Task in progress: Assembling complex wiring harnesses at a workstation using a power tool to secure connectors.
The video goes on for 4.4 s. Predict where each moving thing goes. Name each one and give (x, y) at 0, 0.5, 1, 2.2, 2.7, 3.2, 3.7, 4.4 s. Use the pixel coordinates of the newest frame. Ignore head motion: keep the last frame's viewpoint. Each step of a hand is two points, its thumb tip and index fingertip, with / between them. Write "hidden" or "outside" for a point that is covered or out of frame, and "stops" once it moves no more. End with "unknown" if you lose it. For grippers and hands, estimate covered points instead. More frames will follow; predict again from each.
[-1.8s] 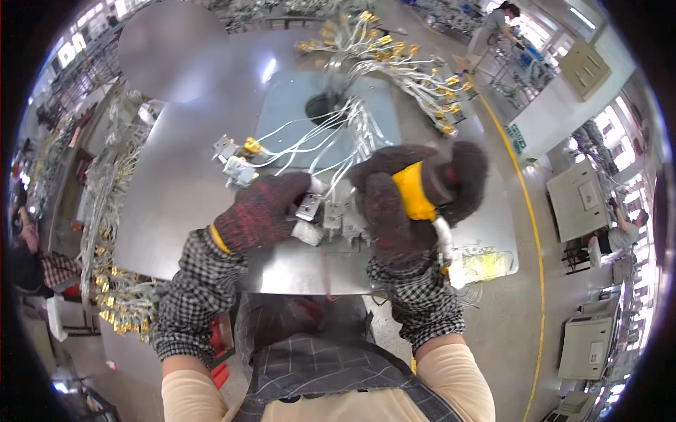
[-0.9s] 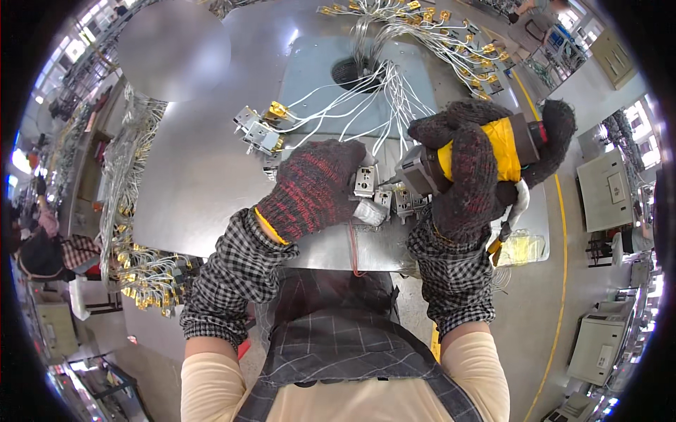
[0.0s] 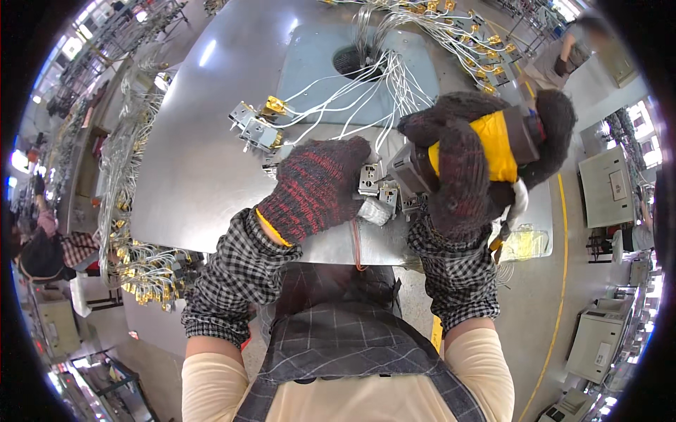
yellow-taped electric screwdriver: (475, 151) (468, 156) (471, 156) (499, 145) (465, 154) (467, 152) (485, 139) (468, 149)
metal thermostat with white lead: (370, 178) (404, 200) (404, 200) (404, 200) (404, 200) (404, 200) hidden hidden
metal thermostat with white lead: hidden (314, 183) (309, 172) (356, 176) (368, 176) (398, 193) stops
metal thermostat with white lead: hidden hidden (269, 155) (331, 179) (334, 180) (338, 182) (361, 175) (367, 176)
metal thermostat with white lead: (272, 107) (272, 107) (267, 98) (293, 123) stops
metal thermostat with white lead: (243, 114) (243, 114) (235, 104) (258, 134) stops
left hand: (375, 203)/(361, 161) (313, 208)/(318, 152) (284, 149)/(293, 121) (364, 203)/(365, 148) (370, 209)/(365, 156) (349, 207)/(346, 151) (363, 198)/(359, 151) (380, 205)/(368, 156)
right hand: (464, 122)/(554, 96) (445, 127)/(550, 97) (440, 130)/(532, 96) (508, 123)/(570, 100) (444, 125)/(549, 91) (449, 133)/(522, 82) (485, 119)/(565, 85) (505, 147)/(535, 78)

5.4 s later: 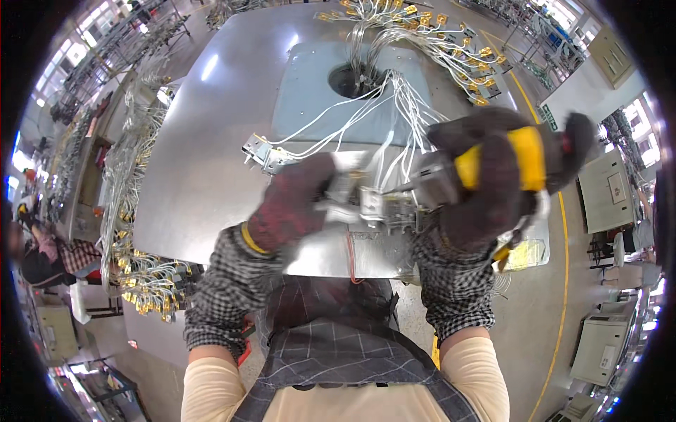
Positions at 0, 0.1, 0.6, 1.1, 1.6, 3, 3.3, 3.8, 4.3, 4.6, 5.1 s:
yellow-taped electric screwdriver: (494, 164) (510, 165) (454, 157) (449, 161) (493, 154) (449, 157) (496, 155) (466, 156) (440, 160) (446, 159) (492, 154)
metal thermostat with white lead: (372, 204) (400, 224) (400, 224) (400, 224) hidden hidden hidden hidden hidden hidden hidden
metal thermostat with white lead: (340, 190) (382, 202) (361, 190) (362, 188) (401, 213) (382, 203) hidden hidden hidden hidden hidden
metal thermostat with white lead: (279, 161) (279, 161) (279, 161) (294, 192) (371, 194) (360, 189) (398, 199) (382, 202) hidden hidden hidden
metal thermostat with white lead: hidden hidden hidden hidden hidden (323, 194) (366, 186) (357, 190) (360, 188) (360, 188) (405, 209)
metal thermostat with white lead: hidden hidden hidden hidden hidden hidden hidden hidden (315, 193) (315, 184) (366, 194)
metal thermostat with white lead: (258, 149) (258, 149) (258, 149) (284, 177) (266, 169) stops
left hand: (364, 222)/(362, 167) (383, 231)/(382, 174) (374, 226)/(360, 172) (300, 199)/(299, 148) (368, 215)/(371, 165) (343, 227)/(336, 166) (369, 219)/(367, 158) (368, 218)/(359, 173) (325, 208)/(326, 160) (329, 201)/(322, 160) (369, 220)/(372, 163)
right hand: (505, 150)/(563, 114) (521, 141)/(577, 128) (432, 132)/(513, 92) (420, 139)/(469, 98) (498, 144)/(557, 107) (421, 134)/(516, 90) (510, 133)/(540, 99) (455, 130)/(532, 96) (401, 132)/(509, 83) (424, 134)/(507, 91) (497, 135)/(553, 105)

